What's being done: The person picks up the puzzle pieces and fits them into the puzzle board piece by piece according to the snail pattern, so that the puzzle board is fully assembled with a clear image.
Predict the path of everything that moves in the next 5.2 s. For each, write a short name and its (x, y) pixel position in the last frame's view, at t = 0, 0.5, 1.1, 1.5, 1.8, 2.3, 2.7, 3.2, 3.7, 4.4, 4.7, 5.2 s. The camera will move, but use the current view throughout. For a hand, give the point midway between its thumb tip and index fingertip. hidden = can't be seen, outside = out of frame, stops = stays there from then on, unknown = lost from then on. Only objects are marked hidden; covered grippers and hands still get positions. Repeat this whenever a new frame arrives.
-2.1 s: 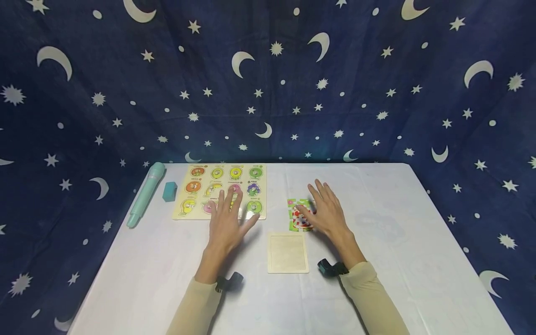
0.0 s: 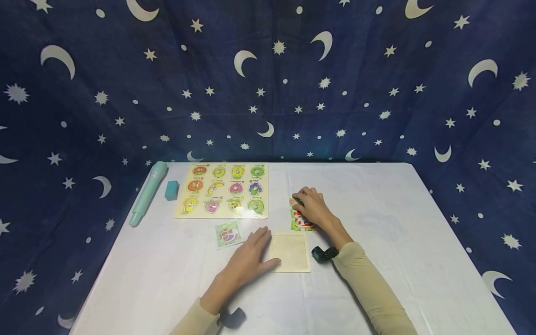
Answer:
green and pink corner puzzle piece: (293, 201) (293, 201) (292, 201) (292, 199) (293, 198) (292, 204) (289, 214) (287, 228) (279, 237) stops
right hand: (294, 201) (294, 202) (293, 200) (294, 197) (294, 196) (293, 201) (291, 212) (288, 227) (281, 237) (280, 241) stops

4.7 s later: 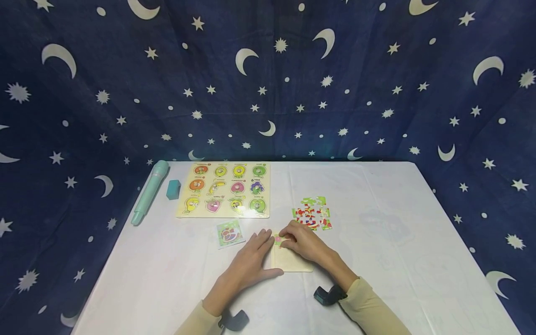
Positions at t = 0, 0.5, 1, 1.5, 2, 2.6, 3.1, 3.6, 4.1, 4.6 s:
right hand: (282, 242) (282, 241) (282, 240) (289, 225) (299, 210) (309, 199) stops

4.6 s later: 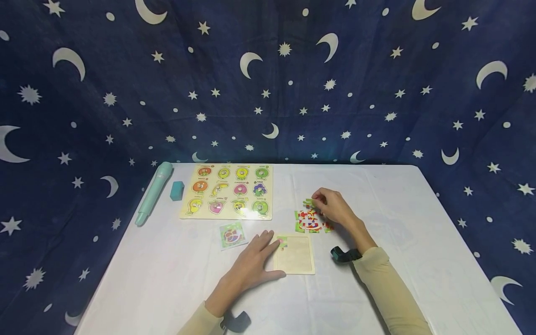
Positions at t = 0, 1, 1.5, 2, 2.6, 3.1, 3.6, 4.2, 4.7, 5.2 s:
green edge puzzle piece: (310, 203) (299, 222) (293, 234) (290, 242) stops
right hand: (315, 201) (304, 221) (299, 233) (297, 239) (293, 245) (293, 245) (293, 245) (295, 241) (304, 221) (315, 205)

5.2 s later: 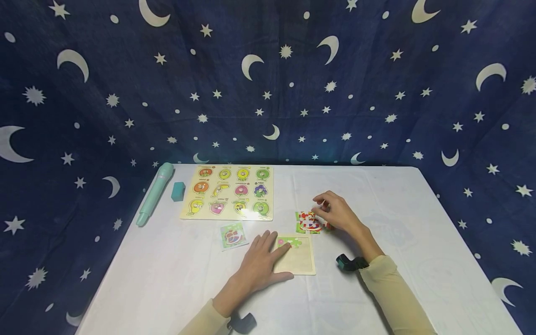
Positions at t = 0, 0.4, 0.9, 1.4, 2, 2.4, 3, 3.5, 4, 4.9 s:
green and white corner puzzle piece: (325, 204) (325, 204) (326, 203) (326, 203) (326, 202) (323, 201) (318, 210) (312, 225) (305, 235) (305, 241)
right hand: (315, 206) (322, 201) (326, 202) (325, 205) (329, 200) (329, 198) (324, 207) (317, 222) (310, 234) (304, 244)

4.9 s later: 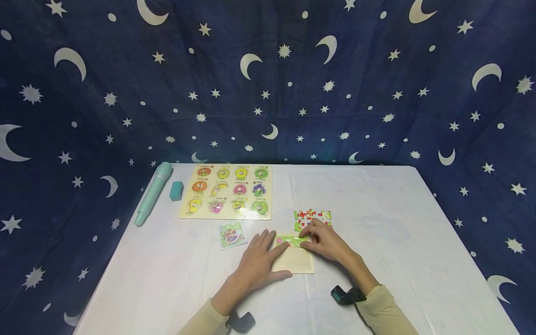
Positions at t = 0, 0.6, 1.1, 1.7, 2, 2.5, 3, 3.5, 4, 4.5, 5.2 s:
green and red edge puzzle piece: (300, 215) (300, 215) (300, 215) (300, 215) (300, 215) (300, 215) (300, 215) (300, 213) (300, 212) (298, 221) (288, 240)
right hand: (303, 243) (301, 244) (301, 244) (301, 241) (302, 228) (303, 215) (303, 214) (304, 213) (304, 211) (302, 221) (294, 239)

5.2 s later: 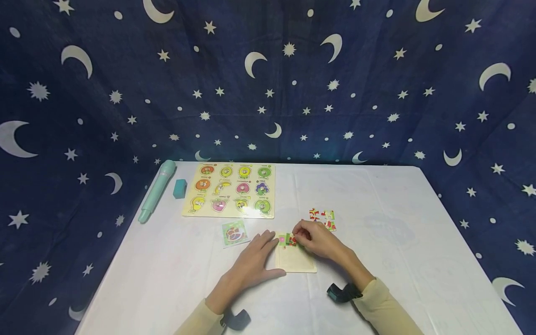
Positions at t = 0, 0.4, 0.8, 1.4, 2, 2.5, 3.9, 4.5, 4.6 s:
green and red edge puzzle piece: (291, 239) (286, 247) (285, 249) stops
right hand: (296, 238) (291, 245) (289, 248) (288, 251) (287, 254) (287, 254) (304, 223) stops

